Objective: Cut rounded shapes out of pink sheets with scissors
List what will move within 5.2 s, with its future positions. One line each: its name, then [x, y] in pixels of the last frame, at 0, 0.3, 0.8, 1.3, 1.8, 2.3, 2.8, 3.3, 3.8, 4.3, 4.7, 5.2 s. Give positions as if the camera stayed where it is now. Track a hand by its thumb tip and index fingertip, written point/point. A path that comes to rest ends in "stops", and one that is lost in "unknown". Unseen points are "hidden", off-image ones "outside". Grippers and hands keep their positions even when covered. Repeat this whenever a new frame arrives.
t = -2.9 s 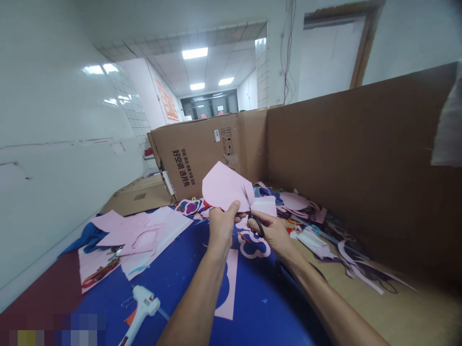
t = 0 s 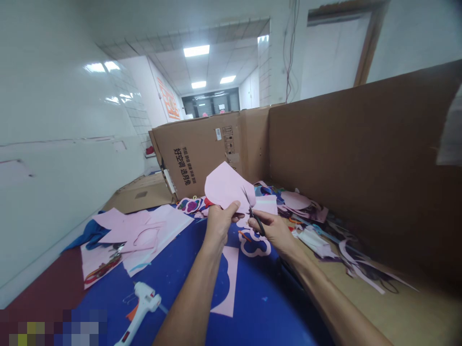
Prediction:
left hand: [241, 201]/[241, 205] [241, 201]/[241, 204] [242, 200]/[241, 206] [242, 202]/[243, 209] [242, 202]/[243, 209] [240, 204]/[241, 209] [242, 206]/[244, 212] [242, 207]/[243, 211] [239, 208]/[241, 212] [243, 209]/[244, 214] [242, 209]/[243, 214] [239, 210]/[241, 215]

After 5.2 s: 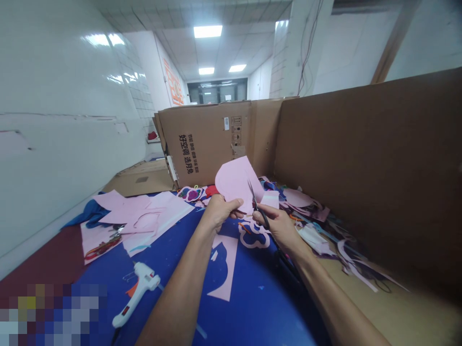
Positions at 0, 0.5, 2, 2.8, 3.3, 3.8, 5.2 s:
left hand: [243, 202]/[244, 206] [239, 203]/[240, 208] [241, 206]/[241, 211] [239, 207]/[238, 212] stops

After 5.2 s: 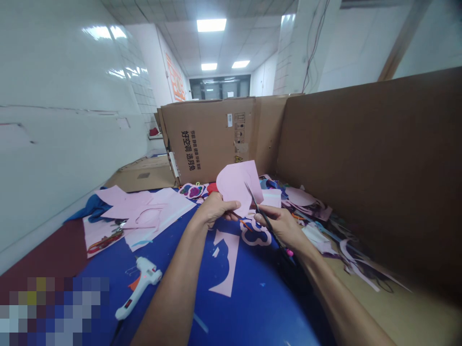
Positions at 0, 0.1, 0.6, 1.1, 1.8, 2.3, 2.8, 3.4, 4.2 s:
left hand: [240, 205]/[239, 210] [240, 205]/[239, 210] [242, 205]/[240, 209] [235, 192]/[233, 189] [235, 193]/[233, 189] [237, 193]/[233, 189] [238, 193]/[235, 190] stops

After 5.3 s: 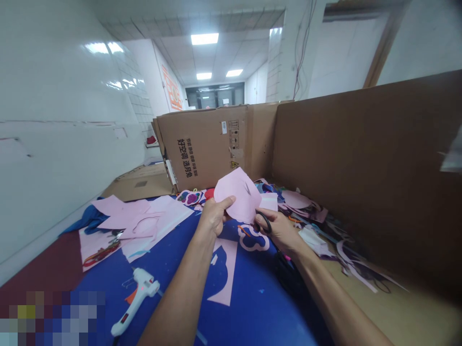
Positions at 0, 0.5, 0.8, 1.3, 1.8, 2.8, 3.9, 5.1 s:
small black scissors: [258, 212] [260, 212] [260, 213] [260, 214] [264, 217] [265, 220] [265, 221] [265, 224]
right hand: [254, 216]/[252, 224] [254, 213]/[253, 223] [254, 216]/[248, 219] [254, 218]/[246, 217] [253, 218]/[248, 212] [253, 218]/[249, 216] [253, 218]/[249, 213] [256, 218]/[252, 216]

